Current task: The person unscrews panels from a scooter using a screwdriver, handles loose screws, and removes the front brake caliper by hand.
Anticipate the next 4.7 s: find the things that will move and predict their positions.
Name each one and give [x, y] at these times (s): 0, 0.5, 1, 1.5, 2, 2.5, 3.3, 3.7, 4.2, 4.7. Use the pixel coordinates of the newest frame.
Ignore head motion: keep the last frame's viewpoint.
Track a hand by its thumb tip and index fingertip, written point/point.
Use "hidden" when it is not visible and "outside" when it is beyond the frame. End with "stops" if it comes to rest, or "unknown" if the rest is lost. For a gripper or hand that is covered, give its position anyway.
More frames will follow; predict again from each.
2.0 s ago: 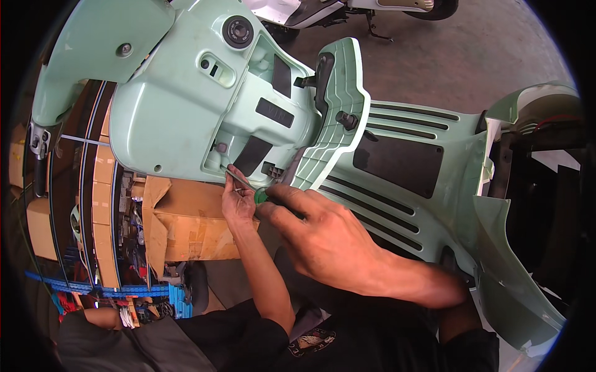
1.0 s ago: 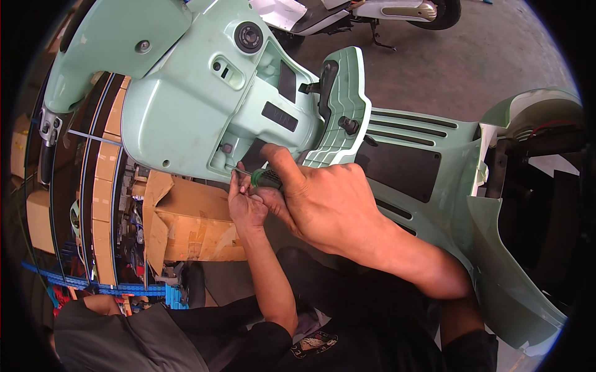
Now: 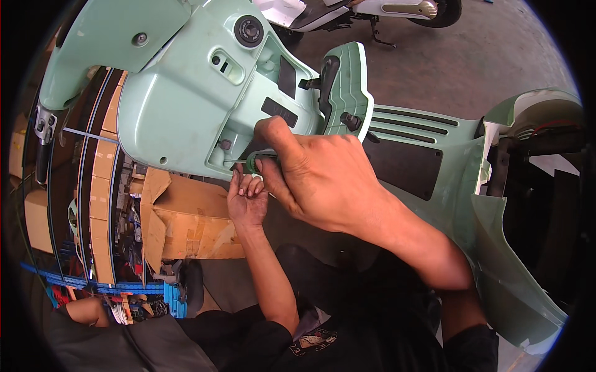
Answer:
long screwdriver with green and black handle: [253, 163] [266, 166] [270, 172] [273, 177] [280, 177] [292, 172] [307, 170] [310, 169] [311, 176] [317, 169]
left hand: [232, 171]/[239, 162] [235, 167]/[244, 156] [236, 167]/[248, 157] [236, 165]/[249, 162] [237, 162]/[252, 161] [244, 159]/[262, 159] [256, 155]/[275, 159] [255, 155]/[272, 162] [255, 157]/[261, 175] [253, 157]/[273, 158]
right hand: [276, 178]/[283, 144] [293, 177]/[295, 138] [289, 179]/[288, 141] [296, 195]/[298, 159] [299, 199]/[319, 176] [313, 198]/[308, 169] [312, 185]/[339, 173] [328, 155]/[346, 179] [333, 168]/[356, 199] [337, 168]/[360, 184]

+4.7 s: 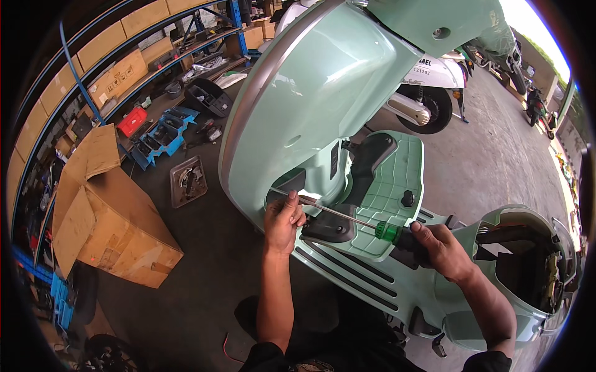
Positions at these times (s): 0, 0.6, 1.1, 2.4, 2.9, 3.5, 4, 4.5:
long screwdriver with green and black handle: [378, 229] [378, 228] [378, 225] [393, 233] [411, 247] [409, 263] [425, 260] [409, 190]
small silver screw: hidden hidden hidden [272, 187] [285, 177] [297, 182] [326, 153] [333, 123]
left hand: [291, 191]/[308, 202] [277, 206]/[294, 204] [316, 287]/[322, 283] [268, 190]/[275, 180] [278, 175]/[284, 165] [290, 180]/[294, 171] [323, 149]/[330, 149] [332, 121]/[342, 120]
right hand: [409, 233]/[407, 249] [404, 243]/[403, 215] [396, 240]/[389, 211] [431, 252]/[415, 239] [442, 273]/[435, 254] [435, 284]/[427, 268] [442, 297]/[450, 275] [457, 211]/[469, 200]

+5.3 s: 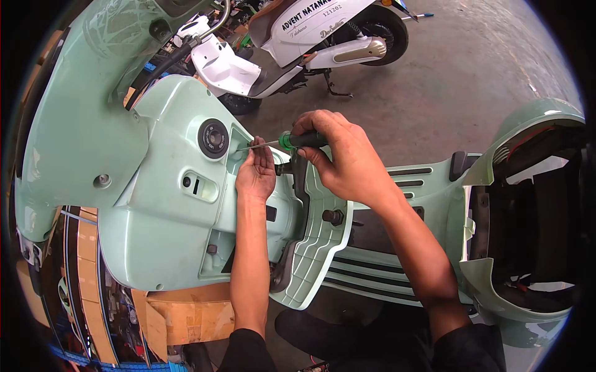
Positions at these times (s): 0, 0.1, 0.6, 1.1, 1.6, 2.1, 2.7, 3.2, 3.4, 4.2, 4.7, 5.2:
long screwdriver with green and black handle: [285, 140] [276, 135] [282, 122] [288, 116] [288, 120] [287, 125] [296, 124] [292, 130] [304, 129] [304, 132] [304, 130] [302, 135]
left hand: [247, 149]/[253, 140] [246, 148]/[251, 139] [258, 135]/[265, 128] [274, 120]/[291, 113] [282, 117]/[299, 111] [280, 118]/[299, 113] [288, 119]/[305, 116] [290, 123]/[305, 121] [299, 121]/[315, 121] [288, 118]/[313, 121] [292, 126]/[306, 119] [296, 129]/[309, 124]
right hand: [310, 148]/[306, 128] [294, 139]/[292, 119] [303, 101]/[310, 86] [321, 112]/[331, 95] [300, 98]/[336, 112] [307, 108]/[349, 120] [317, 111]/[347, 113] [311, 113]/[347, 119] [320, 106]/[349, 111] [315, 124]/[342, 127] [320, 120]/[349, 122] [319, 118]/[348, 123]

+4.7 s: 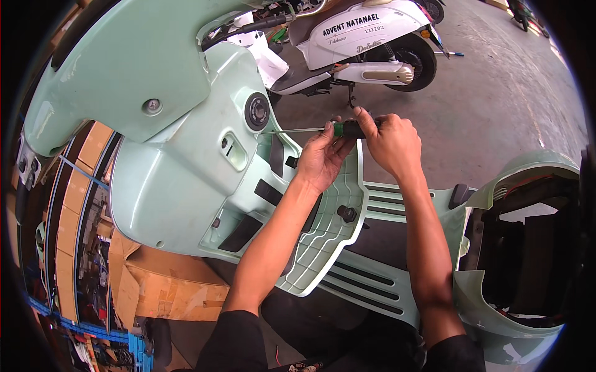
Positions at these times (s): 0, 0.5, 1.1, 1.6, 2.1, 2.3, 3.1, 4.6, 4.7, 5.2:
right hand: [355, 124]/[377, 133] [358, 121]/[378, 133] [351, 105]/[376, 126] [353, 114]/[373, 127] [352, 107]/[373, 128] [357, 107]/[377, 127] [353, 118]/[373, 127] [346, 126]/[364, 121] [347, 124]/[368, 123] [344, 136]/[361, 131]

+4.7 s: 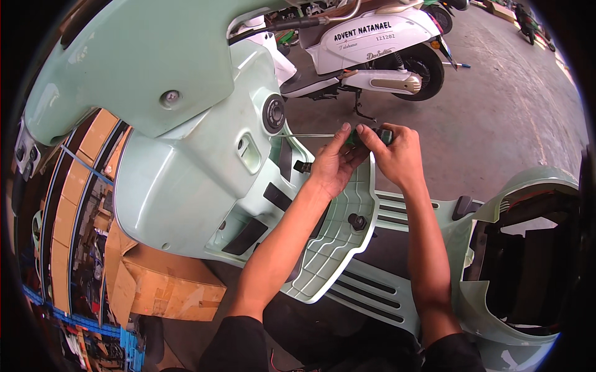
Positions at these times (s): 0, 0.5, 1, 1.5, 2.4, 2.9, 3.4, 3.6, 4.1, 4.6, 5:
long screwdriver with green and black handle: [351, 137] [340, 141] [402, 204] [272, 314] [311, 327] [315, 323] [311, 320] stops
mint green glovebox lid: [344, 224] [344, 224] [344, 224] [332, 226] [246, 227] stops
key with black head: hidden hidden hidden hidden [295, 180] [290, 110] [342, 130] [340, 139] [292, 122] [289, 111] [287, 111]
left hand: [341, 127]/[352, 132] [333, 126]/[346, 131] [401, 180]/[417, 176] [255, 344]/[271, 331] [301, 349]/[303, 337] [305, 346]/[303, 333] stops
right hand: [357, 134]/[377, 134] [353, 146]/[369, 141] [435, 206]/[424, 186] [333, 238]/[351, 197] [295, 176]/[296, 173] [290, 108]/[296, 107] [334, 134]/[344, 126] [335, 141]/[349, 137] [297, 128]/[301, 121] [292, 102]/[298, 105] [296, 92]/[303, 99]

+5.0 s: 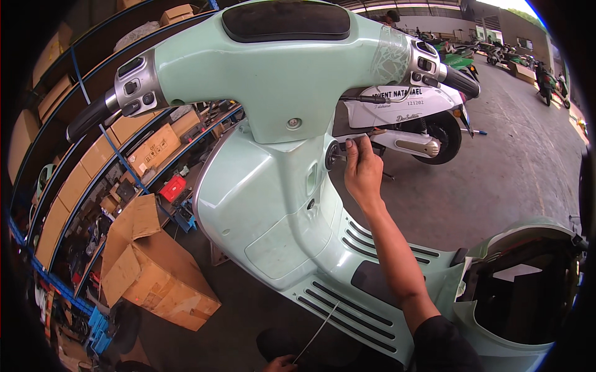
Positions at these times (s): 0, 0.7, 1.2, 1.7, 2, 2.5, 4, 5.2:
long screwdriver with green and black handle: [310, 342] [316, 337] [313, 337] [315, 335] [312, 332] [332, 311] [354, 297] [350, 297]
key with black head: [342, 153] [349, 152] [352, 155] [345, 154] [344, 152] [330, 153] [318, 153] [318, 153]
left hand: [296, 364]/[296, 355] [298, 362]/[297, 353] [299, 362]/[298, 353] [299, 363]/[296, 354] [296, 357]/[298, 350] [299, 360]/[298, 357] [331, 325]/[330, 326] [328, 327]/[328, 328]
right hand: [353, 139]/[355, 146] [354, 142]/[360, 126] [353, 158]/[356, 155] [346, 156]/[346, 154] [349, 152]/[352, 157] [335, 145]/[338, 165] unknown

